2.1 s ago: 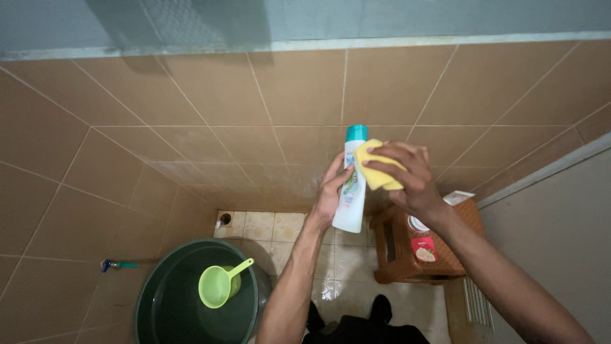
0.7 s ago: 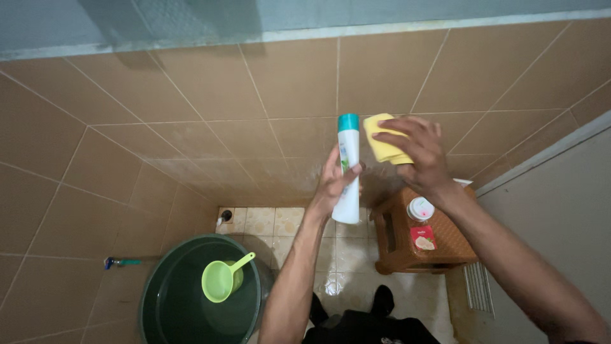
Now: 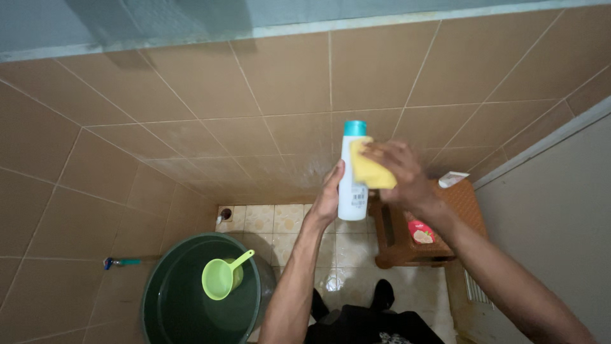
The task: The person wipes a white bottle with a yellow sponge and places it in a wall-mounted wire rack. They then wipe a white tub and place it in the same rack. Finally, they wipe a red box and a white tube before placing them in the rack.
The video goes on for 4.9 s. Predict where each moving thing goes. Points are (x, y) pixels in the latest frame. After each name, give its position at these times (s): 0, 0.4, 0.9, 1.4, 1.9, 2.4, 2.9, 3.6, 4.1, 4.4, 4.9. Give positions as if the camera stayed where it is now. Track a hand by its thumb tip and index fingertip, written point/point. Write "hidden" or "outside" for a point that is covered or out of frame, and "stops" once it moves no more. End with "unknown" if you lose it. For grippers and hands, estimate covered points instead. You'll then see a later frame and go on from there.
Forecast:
yellow sponge cloth: (371, 164) (372, 156) (373, 145) (374, 146) (364, 169) (364, 180) (364, 197) (382, 155) (387, 153) (371, 201) (374, 178)
left hand: (340, 159)/(365, 159) (333, 159)/(357, 156) (334, 161)/(359, 159) (335, 161)/(359, 158) (333, 164)/(352, 151) (331, 163)/(353, 155) (331, 163)/(359, 161) (330, 159)/(360, 161) (327, 157)/(356, 161) (326, 158)/(343, 153) (333, 160)/(339, 138)
right hand: (370, 184)/(364, 152) (371, 179)/(360, 159) (366, 181)/(361, 149) (374, 175)/(364, 149) (368, 193)/(349, 178) (371, 208)/(348, 198) (370, 230)/(350, 218) (381, 179)/(368, 158) (389, 176)/(376, 156) (373, 213)/(358, 209) (376, 198)/(366, 173)

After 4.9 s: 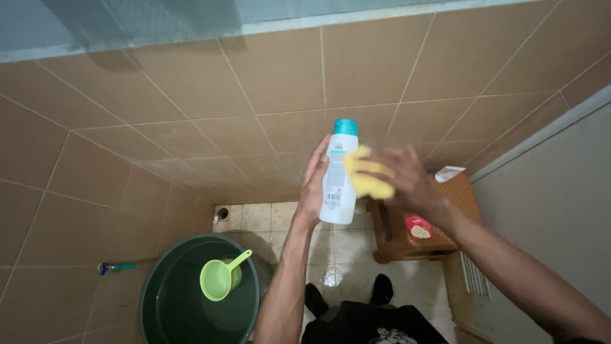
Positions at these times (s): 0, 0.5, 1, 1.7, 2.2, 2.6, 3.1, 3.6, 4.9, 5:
white bottle with teal cap: (341, 172) (337, 156) (333, 146) (337, 161) (334, 162) (346, 172) (357, 184) (365, 187) (435, 212) (435, 212)
yellow sponge cloth: (368, 174) (359, 190) (357, 194) (362, 168) (350, 193) (361, 163) (366, 168) (393, 153) (454, 249) (448, 250)
left hand: (326, 156)/(332, 134) (327, 146)/(323, 124) (323, 137)/(314, 114) (324, 152)/(329, 128) (317, 154)/(325, 131) (333, 166)/(340, 139) (346, 173)/(359, 154) (353, 181)/(361, 156) (436, 205)/(433, 198) (437, 205)/(434, 201)
right hand: (370, 194)/(360, 169) (360, 210)/(345, 190) (359, 214)/(343, 191) (364, 191)/(354, 162) (350, 217)/(337, 203) (358, 179)/(348, 163) (371, 188)/(357, 177) (402, 170)/(388, 150) (471, 249)/(470, 245) (465, 247)/(466, 245)

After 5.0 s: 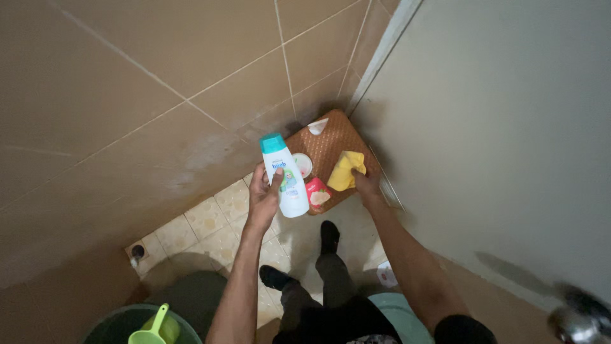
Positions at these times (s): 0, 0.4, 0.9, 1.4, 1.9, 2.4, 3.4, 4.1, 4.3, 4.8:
white bottle with teal cap: (284, 177) (283, 173) (260, 187) (71, 252) outside outside hidden hidden hidden hidden
yellow sponge cloth: (347, 170) (340, 173) (337, 160) stops
left hand: (281, 171)/(281, 163) (279, 167)/(277, 160) (249, 184)/(251, 169) (38, 264)/(48, 231) outside outside unknown
right hand: (352, 168)/(355, 163) (349, 171)/(352, 163) (305, 162)/(302, 151) (100, 259)/(87, 226) outside outside unknown

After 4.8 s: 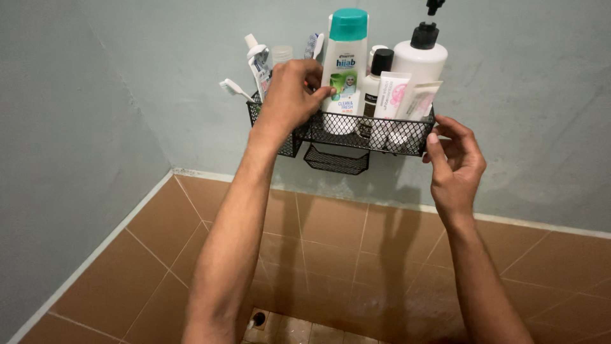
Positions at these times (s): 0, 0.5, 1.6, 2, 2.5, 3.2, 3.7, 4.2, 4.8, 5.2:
left hand: (332, 89)/(326, 77) (333, 91)/(326, 79) outside outside outside outside outside outside outside outside
right hand: (432, 136)/(437, 119) (431, 148)/(438, 130) outside outside outside outside outside outside outside outside

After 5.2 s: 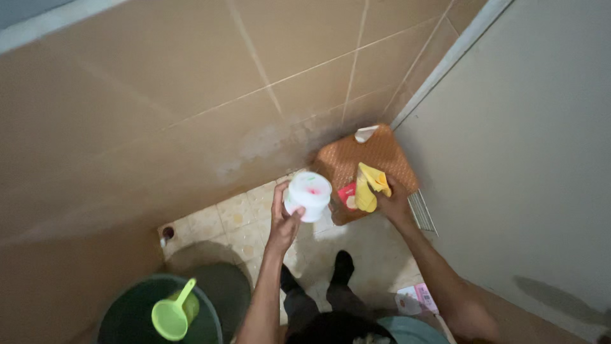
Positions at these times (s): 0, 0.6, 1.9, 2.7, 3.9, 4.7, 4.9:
yellow sponge cloth: (370, 186) (249, 218) (145, 290) (151, 274) (160, 245) (154, 247) (160, 272)
round white tub: (307, 196) (188, 245) (79, 285) (70, 307) outside outside outside
left hand: (305, 208)/(292, 181) (194, 210)/(226, 188) (113, 227)/(140, 208) (118, 232)/(144, 213) (119, 251)/(136, 223) (119, 255)/(134, 229) (116, 257)/(133, 231)
right hand: (373, 188)/(375, 177) (267, 225)/(233, 210) (178, 284)/(127, 291) (165, 277)/(136, 277) (182, 253)/(158, 247) (178, 249)/(144, 246) (185, 279)/(155, 279)

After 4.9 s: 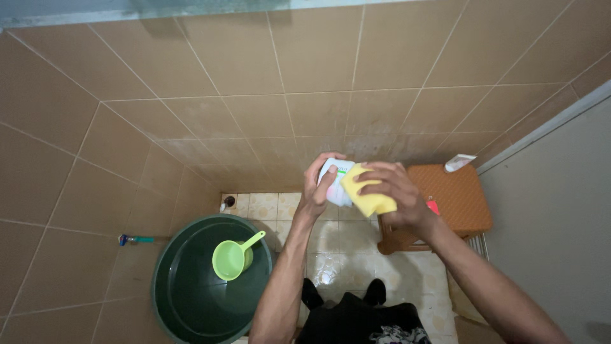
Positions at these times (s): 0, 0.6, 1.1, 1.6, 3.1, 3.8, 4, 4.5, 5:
yellow sponge cloth: (368, 190) (369, 179) (368, 194) (373, 178) (374, 188) (378, 188) (381, 167) (384, 164) (382, 173)
left hand: (334, 168)/(342, 159) (336, 160)/(342, 158) (336, 157)/(341, 158) (338, 159)/(344, 158) (338, 176)/(342, 159) (338, 186)/(342, 165) stops
right hand: (375, 206)/(366, 192) (372, 198)/(361, 181) (366, 220)/(361, 212) (369, 199)/(369, 190) (369, 207)/(369, 194) (381, 195)/(375, 191) (392, 177)/(380, 166) (397, 180)/(383, 165) (396, 188)/(382, 171)

